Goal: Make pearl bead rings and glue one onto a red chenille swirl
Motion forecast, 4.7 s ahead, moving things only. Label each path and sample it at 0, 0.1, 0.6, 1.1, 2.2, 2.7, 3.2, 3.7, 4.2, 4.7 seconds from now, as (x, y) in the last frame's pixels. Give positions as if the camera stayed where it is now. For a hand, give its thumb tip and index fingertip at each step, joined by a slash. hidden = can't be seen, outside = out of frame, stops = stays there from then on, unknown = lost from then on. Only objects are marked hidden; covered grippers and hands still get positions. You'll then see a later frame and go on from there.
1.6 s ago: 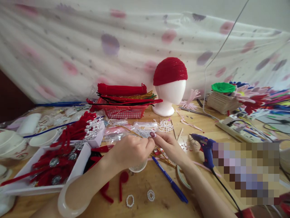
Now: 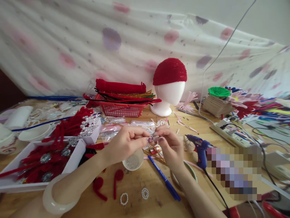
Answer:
small pearl bead ring: (153, 139) (153, 137) (150, 137) (153, 140) (153, 140) (153, 136) (152, 135) (153, 133) (157, 131) (156, 131)
left hand: (148, 139)/(151, 145) (146, 138)/(150, 144) (144, 141)/(148, 139) (148, 141)/(153, 150) (149, 142)/(151, 149) (147, 136)/(150, 141) (145, 138)/(151, 140) (144, 133)/(150, 135) (141, 129)/(141, 132) (143, 134)/(150, 131)
right hand: (160, 135)/(155, 136) (165, 131)/(155, 135) (154, 136)/(152, 138) (155, 140)/(155, 139) (156, 138)/(153, 142) (157, 134)/(155, 138) (155, 134)/(153, 138) (156, 132)/(155, 137) (159, 129)/(158, 135) (159, 130)/(158, 136)

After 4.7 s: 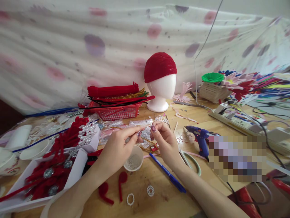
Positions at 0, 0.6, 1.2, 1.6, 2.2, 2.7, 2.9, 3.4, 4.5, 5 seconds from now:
small pearl bead ring: (150, 128) (147, 132) (144, 137) (143, 143) (144, 142) (146, 140) (145, 139) (148, 145) (146, 146) (146, 138)
left hand: (138, 134)/(145, 130) (138, 135)/(143, 139) (138, 141)/(138, 148) (139, 141)/(136, 149) (139, 142)/(138, 152) (139, 141)/(139, 150) (139, 143)/(140, 151) (141, 147)/(141, 157) (146, 145)/(144, 151) (145, 139)/(147, 144)
right hand: (152, 128)/(153, 134) (149, 129)/(150, 140) (144, 138)/(151, 146) (147, 144)/(144, 149) (147, 139)/(149, 148) (152, 129)/(152, 148) (145, 135)/(152, 148) (153, 133)/(157, 154) (151, 143)/(149, 150) (151, 133)/(155, 149)

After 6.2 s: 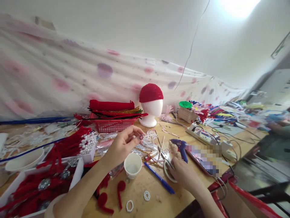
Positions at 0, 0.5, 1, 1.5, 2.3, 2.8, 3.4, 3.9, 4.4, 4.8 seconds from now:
small pearl bead ring: (144, 136) (142, 138) (146, 142) (145, 143) (145, 143) (140, 138) (138, 143) (140, 155) (128, 164) (131, 171)
scissors with pale green handles: (167, 162) (185, 178) (168, 181) (166, 181) (164, 179) (167, 161) (170, 163) stops
left hand: (143, 136)/(142, 136) (142, 139)/(140, 140) (148, 143)/(145, 143) (148, 144)/(144, 143) (146, 145)/(143, 143) (141, 140)/(139, 138) (137, 145)/(139, 143) (138, 154)/(141, 155) (125, 163)/(129, 167) (129, 172)/(134, 168)
right hand: (172, 164)/(171, 167) (178, 181)/(180, 176) (160, 191)/(166, 181) (162, 190)/(165, 181) (156, 186)/(162, 179) (164, 166)/(170, 168) (162, 152)/(160, 154) (150, 149)/(151, 151) (154, 149)/(153, 153) (158, 160)/(154, 164)

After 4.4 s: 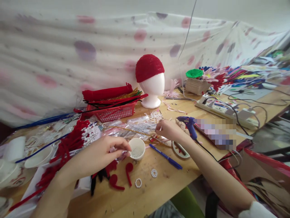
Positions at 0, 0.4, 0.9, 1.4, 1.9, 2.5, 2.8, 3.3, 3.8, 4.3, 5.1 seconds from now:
small pearl bead ring: (128, 152) (131, 159) (141, 188) (140, 191) (116, 190) (131, 187) (133, 183) (127, 179) (127, 182) (134, 184) (131, 192)
blue pen: (166, 157) (166, 157) (166, 157) (166, 157) (164, 150) (156, 186) (156, 185) (148, 186) (149, 189) (149, 190) (145, 198)
left hand: (125, 151)/(130, 155) (129, 160)/(134, 156) (142, 192)/(144, 181) (134, 194)/(140, 184) (116, 191)/(116, 185) (131, 189)/(135, 179) (133, 185)/(135, 175) (126, 179)/(132, 174) (125, 183)/(128, 173) (127, 184)/(130, 171) (130, 197)/(131, 185)
right hand: (158, 131)/(158, 134) (159, 145)/(157, 148) (144, 189)/(143, 189) (141, 187)/(140, 194) (170, 154)/(169, 154) (159, 190)/(157, 189) (162, 189)/(159, 188) (162, 192)/(156, 194) (160, 196)/(155, 198) (158, 197)/(154, 198) (151, 201)/(148, 202)

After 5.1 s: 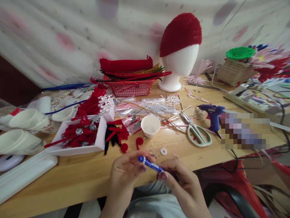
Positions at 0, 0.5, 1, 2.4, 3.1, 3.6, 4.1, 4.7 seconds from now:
small pearl bead ring: (144, 160) (161, 185) (157, 187) (148, 154) (147, 154) (149, 154) (138, 163) (157, 156)
scissors with pale green handles: (194, 130) (194, 130) (194, 130) (194, 130) (194, 130) (193, 128) (198, 129) (212, 169)
blue pen: (157, 168) (166, 181) (172, 176) (177, 142) stops
left hand: (147, 163)/(146, 154) (168, 190)/(167, 175) (167, 193)/(160, 176) (153, 170)/(150, 158) (141, 159)/(144, 151) (143, 157)/(148, 153) (136, 163)/(132, 163) (161, 155)/(155, 147)
right hand: (162, 173)/(159, 172) (168, 176)/(161, 175) (177, 172)/(167, 175) (177, 140)/(175, 139) (178, 141)/(176, 139) (196, 137)/(195, 133) (200, 131)/(199, 131) (209, 181)/(205, 166)

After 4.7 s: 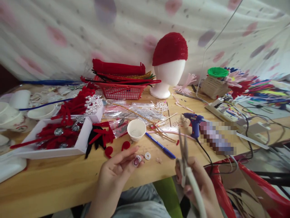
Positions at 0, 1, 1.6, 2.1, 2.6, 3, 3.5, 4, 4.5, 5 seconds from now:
small pearl bead ring: (138, 159) (143, 158) (141, 159) (141, 158) (134, 154) (128, 159) stops
scissors with pale green handles: (187, 173) (165, 179) (164, 180) (164, 179) (181, 148) (179, 141) (182, 144) stops
left hand: (141, 158)/(137, 150) (144, 158)/(140, 153) (140, 158)/(138, 152) (141, 158)/(137, 152) (132, 155)/(130, 152) (124, 158)/(129, 159) (127, 156)/(131, 158) (121, 164)/(132, 156) (118, 170)/(130, 159) (120, 173)/(131, 163)
right hand: (183, 184)/(181, 169) (167, 182)/(168, 184) (167, 182)/(167, 184) (169, 180)/(167, 184) (179, 154)/(183, 152) (182, 146)/(182, 144) (156, 155)/(152, 152) (135, 162)/(134, 157) (136, 166)/(131, 159) (137, 170)/(131, 160)

